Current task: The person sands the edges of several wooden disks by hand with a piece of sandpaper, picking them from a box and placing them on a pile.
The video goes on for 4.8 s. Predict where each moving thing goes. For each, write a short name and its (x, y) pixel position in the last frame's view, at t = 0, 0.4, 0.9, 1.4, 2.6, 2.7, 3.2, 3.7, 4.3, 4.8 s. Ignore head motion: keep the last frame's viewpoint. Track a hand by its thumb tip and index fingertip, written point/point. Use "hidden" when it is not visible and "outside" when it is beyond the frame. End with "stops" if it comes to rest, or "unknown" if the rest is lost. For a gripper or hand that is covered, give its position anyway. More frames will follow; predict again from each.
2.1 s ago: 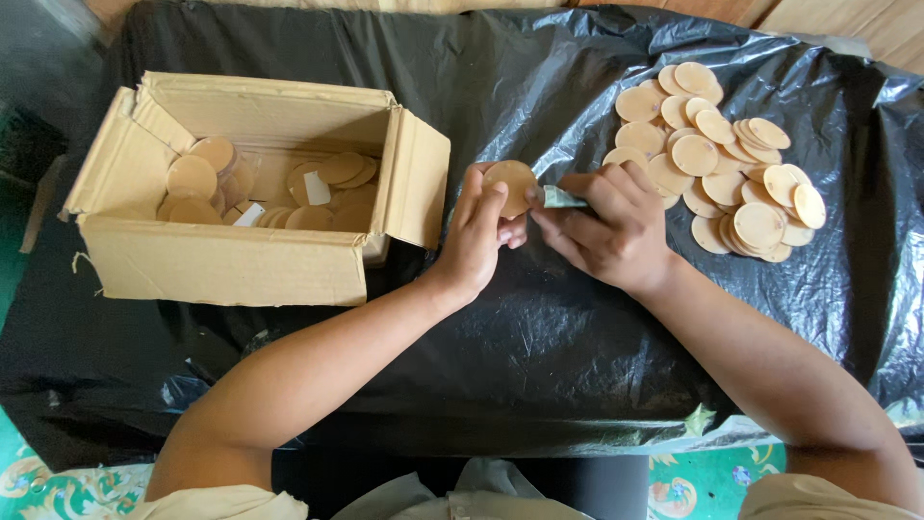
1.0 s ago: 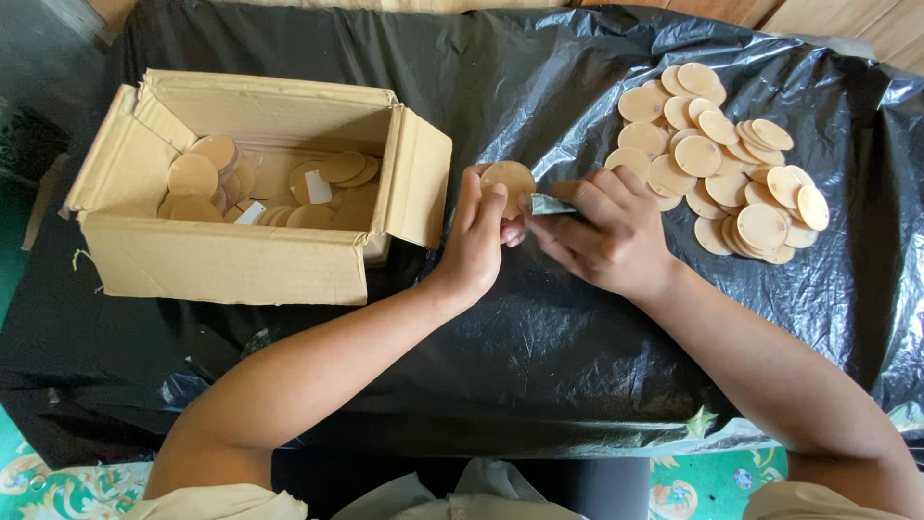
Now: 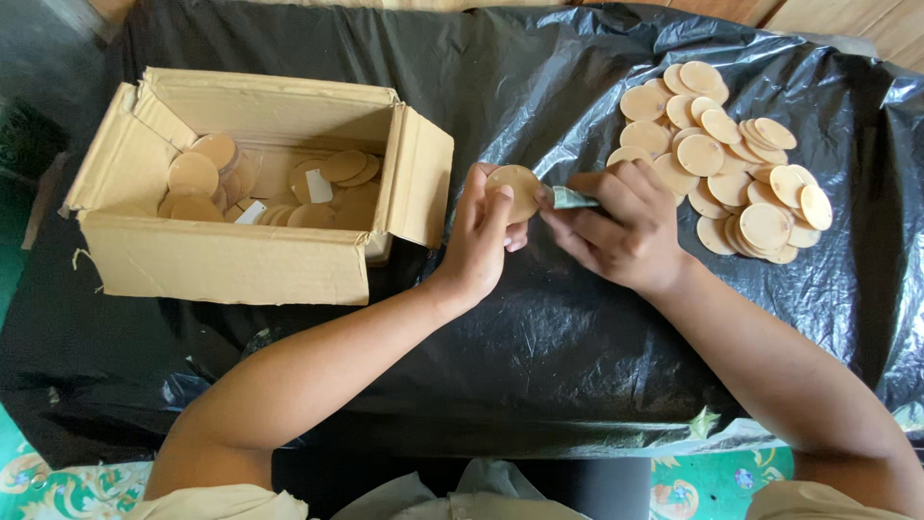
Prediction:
blue-green sandpaper piece: (570, 199) (560, 223) (569, 199) (567, 208) (564, 227) (580, 198) (564, 226) (592, 190) (570, 232) (587, 191)
round wooden disk: (513, 192) (516, 194) (513, 192) (520, 196) (523, 193) (522, 191) (521, 192) (531, 201) (521, 203) (523, 202)
left hand: (508, 190)/(519, 182) (514, 192)/(524, 186) (507, 186)/(515, 180) (517, 191)/(528, 189) (512, 182)/(531, 179) (513, 181)/(533, 179) (512, 181)/(531, 178) (526, 185)/(547, 191) (529, 184)/(539, 214) (529, 180)/(538, 205)
right hand: (546, 209)/(569, 222) (546, 232)/(570, 243) (545, 209)/(571, 222) (548, 217)/(565, 227) (547, 234)/(568, 240) (566, 209)/(586, 224) (543, 230)/(564, 241) (564, 211)/(552, 196) (551, 240)/(570, 247) (566, 208)/(582, 211)

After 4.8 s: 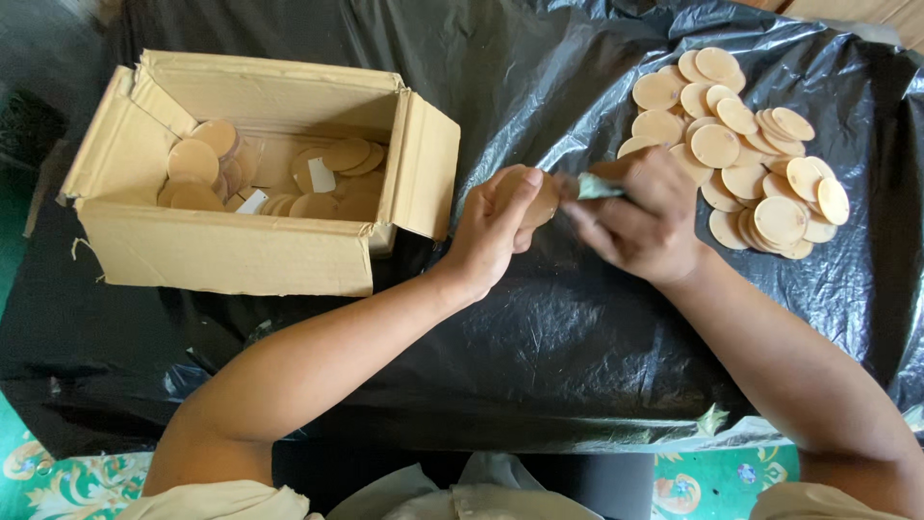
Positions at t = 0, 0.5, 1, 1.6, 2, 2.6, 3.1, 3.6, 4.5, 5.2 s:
blue-green sandpaper piece: (595, 186) (615, 168) (601, 160) (641, 107) (720, 68) (652, 122) (616, 138) (587, 158) (591, 148) (575, 175)
round wooden disk: (530, 198) (540, 209) (537, 211) (594, 137) (663, 126) stops
round wooden disk: (346, 153) (346, 153) (346, 153) (346, 153) (346, 153) (346, 153) hidden hidden (412, 132) (508, 192)
left hand: (536, 175)/(544, 200) (553, 186)/(550, 218) (547, 191)/(549, 222) (559, 208)/(555, 200) (579, 242)/(576, 238) (487, 164)/(498, 168) (332, 158)/(347, 122) (347, 160)/(338, 154) (438, 105)/(434, 117) (548, 179)/(541, 183)
right hand: (574, 204)/(589, 206) (590, 191)/(591, 187) (580, 182)/(577, 176) (618, 132)/(622, 133) (678, 102)/(698, 80) (629, 126)/(631, 105) (601, 151)/(594, 138) (575, 175)/(576, 128) (597, 154)/(609, 122) (580, 181)/(589, 144)

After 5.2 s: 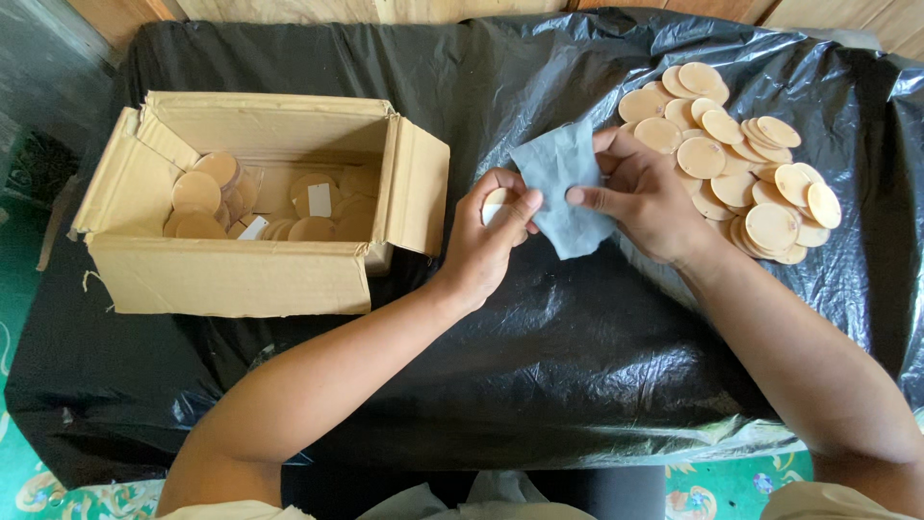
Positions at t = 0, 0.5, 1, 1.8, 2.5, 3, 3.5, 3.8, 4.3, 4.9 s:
blue-green sandpaper piece: (564, 188) (555, 232) (582, 194) (600, 198) (580, 250) (573, 275) (576, 268) (575, 265) (580, 271) (567, 281)
round wooden disk: (500, 207) (494, 205) (513, 215) (508, 211) (512, 208) (519, 220) (521, 221) (520, 223) (523, 228) (513, 225)
left hand: (537, 193)/(532, 197) (539, 194)/(530, 193) (561, 227)/(545, 196) (544, 197)/(545, 196) (510, 182)/(512, 177) (517, 188)/(522, 181) (520, 194)/(524, 193) (521, 197)/(525, 196) (516, 198)/(528, 194) (519, 191)/(521, 192)
right hand: (570, 193)/(578, 158) (559, 205)/(555, 162) (615, 152)/(622, 157) (569, 232)/(559, 213) (543, 235)/(533, 204) (551, 234)/(543, 227) (551, 247)/(547, 225) (541, 239)/(546, 217) (552, 248)/(551, 235) (558, 257)/(543, 246)

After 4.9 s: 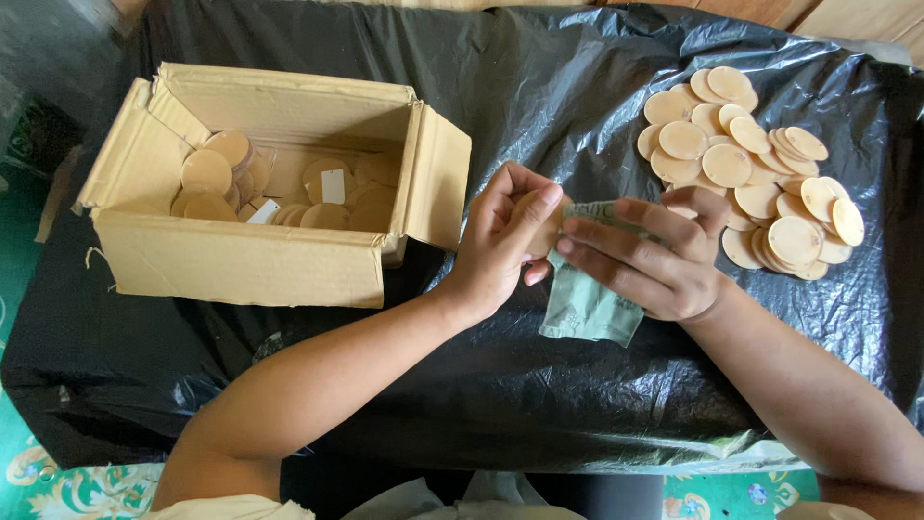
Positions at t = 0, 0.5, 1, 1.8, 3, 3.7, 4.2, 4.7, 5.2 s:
blue-green sandpaper piece: (593, 286) (592, 300) (594, 291) (586, 299) (594, 288) (673, 204) (635, 247) (594, 281) (597, 271)
left hand: (548, 190)/(548, 192) (551, 190)/(554, 204) (555, 198)/(552, 214) (547, 197)/(541, 216) (546, 194)/(549, 208) (546, 182)/(552, 204) (564, 200)/(562, 211) (553, 199)/(561, 215) (557, 204)/(562, 214)
right hand: (586, 261)/(569, 249) (581, 256)/(576, 262) (578, 251)/(574, 256) (581, 289)/(589, 240) (584, 230)/(575, 233) (622, 172)/(625, 160) (602, 206)/(595, 181) (594, 249)/(580, 245) (606, 254)/(578, 234)

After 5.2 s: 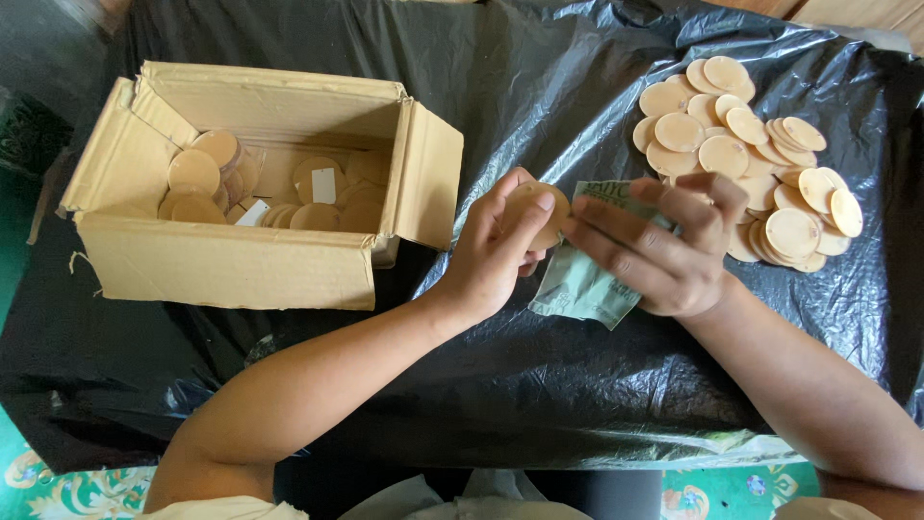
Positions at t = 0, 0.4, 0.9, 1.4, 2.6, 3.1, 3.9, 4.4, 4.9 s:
blue-green sandpaper piece: (589, 269) (581, 290) (580, 294) (576, 290) (598, 274) (604, 271) (583, 284) (596, 276) (604, 263)
left hand: (547, 201)/(554, 211) (550, 204)/(554, 219) (555, 208)/(561, 222) (555, 205)/(560, 232) (559, 210)/(562, 229) (561, 211)/(558, 234) (556, 218)/(563, 231) (561, 220)/(565, 234) (563, 219)/(556, 221)
right hand: (597, 251)/(569, 231) (581, 256)/(566, 247) (586, 262)/(570, 256) (588, 273)/(564, 251) (592, 238)/(568, 241) (605, 250)/(574, 245) (548, 262)/(561, 264) (559, 241)/(587, 243) (581, 243)/(587, 216)

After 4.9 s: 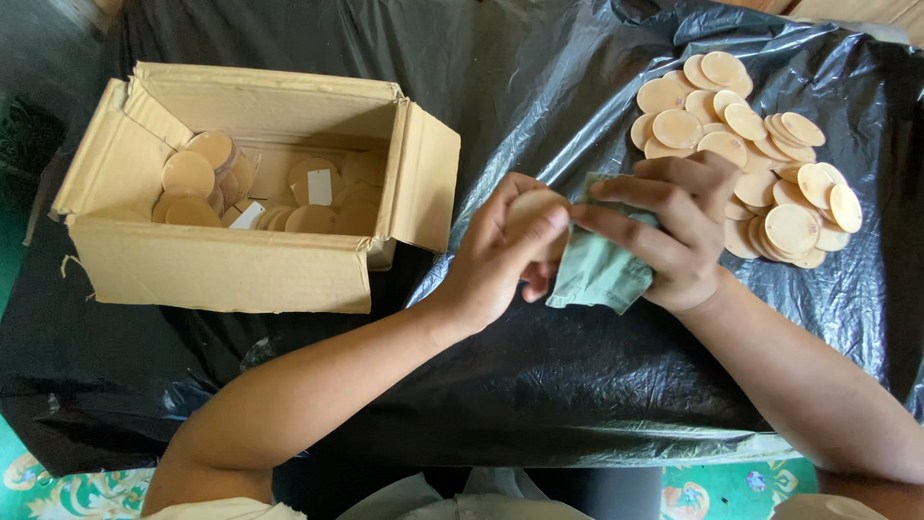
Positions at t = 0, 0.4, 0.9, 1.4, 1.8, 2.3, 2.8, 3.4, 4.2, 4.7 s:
blue-green sandpaper piece: (601, 260) (597, 271) (589, 280) (579, 302) (584, 280) (649, 146) (624, 162) (560, 271) (579, 254) (573, 262)
round wooden disk: (537, 224) (532, 233) (530, 232) (525, 237) (527, 231) (534, 226) (539, 218) (517, 212) (528, 208) (529, 208)
left hand: (558, 216)/(551, 218) (553, 221)/(542, 235) (552, 218)/(538, 236) (552, 214)/(547, 232) (546, 208)/(543, 228) (552, 203)/(549, 218) (553, 203)/(550, 210) (536, 189)/(537, 203) (534, 190)/(545, 206) (527, 189)/(547, 198)
right hand: (577, 240)/(583, 213) (593, 247)/(584, 240) (569, 253)/(575, 258) (575, 264)/(558, 265) (596, 261)/(571, 259) (609, 155)/(606, 136) (589, 184)/(600, 174) (560, 232)/(551, 224) (570, 216)/(553, 214) (550, 220)/(551, 221)

